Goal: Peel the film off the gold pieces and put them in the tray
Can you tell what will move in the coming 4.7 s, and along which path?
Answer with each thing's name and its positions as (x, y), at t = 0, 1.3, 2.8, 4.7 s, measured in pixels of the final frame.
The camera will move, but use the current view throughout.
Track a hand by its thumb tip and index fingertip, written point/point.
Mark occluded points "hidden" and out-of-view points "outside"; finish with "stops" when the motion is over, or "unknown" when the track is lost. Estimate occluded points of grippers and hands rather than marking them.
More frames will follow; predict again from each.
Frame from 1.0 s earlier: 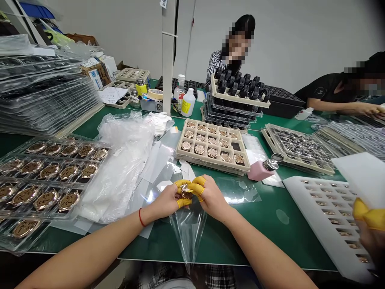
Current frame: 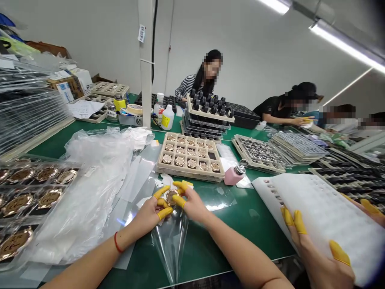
rose-gold watch case: (171, 197) (213, 155) stops
clear plastic film sheet: (170, 241) (182, 250) hidden hidden
left hand: (171, 208)/(169, 189) (172, 227)/(176, 202) unknown
right hand: (177, 191)/(176, 180) (185, 227)/(190, 227) (156, 228)/(158, 219) (224, 160)/(219, 157)

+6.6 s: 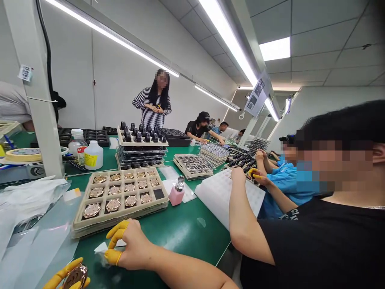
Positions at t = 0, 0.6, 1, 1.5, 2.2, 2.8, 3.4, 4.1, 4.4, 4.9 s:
rose-gold watch case: hidden outside outside outside (79, 263) (48, 251) (40, 272) (72, 282) (71, 279) (73, 284)
clear plastic film sheet: outside outside outside outside outside outside (82, 280) outside outside outside
white wiping cloth: (103, 250) (94, 266) (86, 280) (100, 261) (115, 239) (115, 236) stops
right hand: (103, 259)/(109, 250) outside outside outside (107, 248)/(107, 240) outside (94, 272)/(77, 280) (97, 276)/(97, 259) (102, 276)/(96, 262) (105, 271)/(105, 262)

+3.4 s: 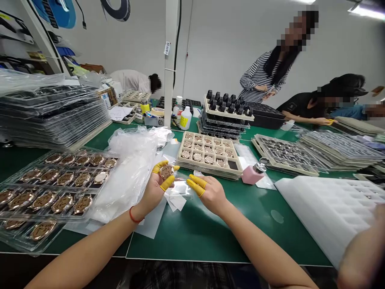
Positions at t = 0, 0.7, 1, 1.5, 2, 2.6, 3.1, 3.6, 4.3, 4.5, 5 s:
rose-gold watch case: (167, 172) (178, 182) (178, 180) (178, 183) (183, 189) (187, 193) (185, 193) stops
clear plastic film sheet: (179, 188) (186, 201) (184, 198) (185, 201) (183, 208) stops
white wiping cloth: (199, 174) (199, 174) (199, 174) (199, 174) (199, 174) (199, 174) (199, 174) (205, 182) (205, 173) (199, 193) (200, 187)
left hand: (176, 175)/(169, 163) (185, 188)/(179, 173) (187, 186)/(183, 173) (185, 184)/(184, 179) (190, 196)/(188, 181) (191, 203)/(192, 186) (191, 201)/(191, 185) (191, 198)/(188, 184) stops
right hand: (195, 187)/(187, 184) (194, 190)/(192, 182) (196, 192)/(193, 183) (196, 191)/(197, 186) (198, 185)/(199, 190) (191, 190)/(192, 197) (194, 189)/(193, 188) (205, 188)/(208, 188) (212, 178)/(211, 178) (202, 186)/(203, 186) (209, 187)/(205, 184)

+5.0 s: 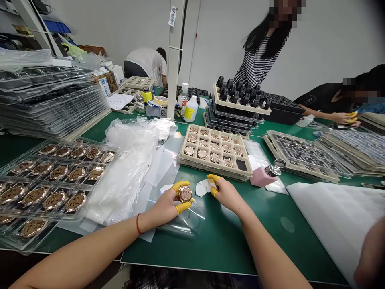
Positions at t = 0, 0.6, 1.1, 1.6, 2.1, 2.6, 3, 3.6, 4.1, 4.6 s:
white wiping cloth: (203, 188) (201, 189) (202, 195) (200, 195) (194, 192) (195, 200) (195, 191) (193, 198) (195, 195) (193, 191)
left hand: (191, 203)/(190, 185) (191, 203)/(190, 185) (192, 202)/(190, 184) (192, 202)/(190, 185) (189, 201)/(190, 186) (194, 201)/(192, 185) (194, 204)/(194, 187) (196, 205)/(197, 192) (194, 200)/(192, 185) (194, 201)/(193, 185)
right hand: (213, 189)/(209, 185) (203, 191)/(207, 189) (210, 186)/(206, 182) (205, 183)/(201, 183) (191, 193)/(192, 201) (194, 194)/(192, 195) (194, 189)/(193, 192) (195, 197)/(186, 197) (197, 201)/(191, 203) (195, 190)/(194, 194)

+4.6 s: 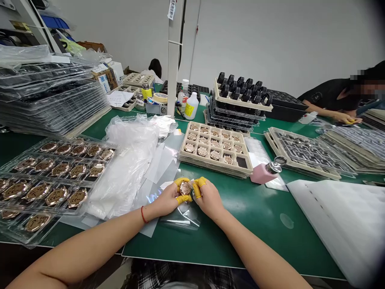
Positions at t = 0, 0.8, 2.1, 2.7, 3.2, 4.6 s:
rose-gold watch case: (185, 188) (245, 158) (242, 162) stops
rose-gold watch case: (236, 137) (236, 137) (238, 137) (191, 201) (189, 193) (179, 181)
clear plastic film sheet: (181, 214) (181, 214) (181, 214) (181, 214) (181, 214) (185, 204)
white wiping cloth: (193, 188) (201, 194) (201, 194) (202, 187) (204, 181) (197, 175)
left hand: (194, 197)/(193, 182) (192, 196)/(192, 199) (190, 198)/(193, 183) (195, 219)/(201, 191) (194, 205)/(193, 186) (187, 188)/(179, 171)
right hand: (195, 187)/(194, 191) (240, 158)/(237, 153) (235, 135)/(239, 136) (186, 206)/(184, 181) (203, 189)/(200, 189) (190, 199)/(190, 208)

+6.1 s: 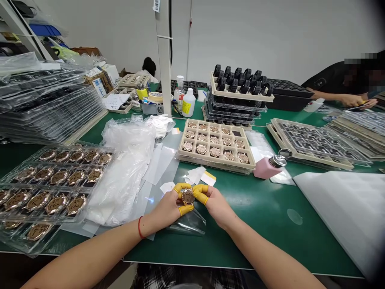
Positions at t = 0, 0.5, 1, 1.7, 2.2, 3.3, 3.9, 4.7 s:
rose-gold watch case: (188, 197) (187, 192) (185, 192) (186, 195) (187, 197) (187, 198) (185, 202) (210, 158)
small white pad with yellow edge: (209, 178) (208, 178) (186, 193) (193, 187) (188, 191) hidden hidden (212, 180)
left hand: (193, 208)/(192, 189) (194, 203)/(190, 186) (195, 203)/(192, 188) (196, 205)/(194, 188) (197, 206)/(196, 191) (196, 210)/(197, 195) (195, 212)/(194, 202) (192, 202)/(194, 186)
right hand: (190, 193)/(190, 195) (206, 183)/(209, 175) (193, 196)/(190, 195) (194, 188)/(193, 191) (195, 193)/(190, 195) (194, 200)/(190, 202) (193, 195)/(187, 196) (208, 154)/(208, 150)

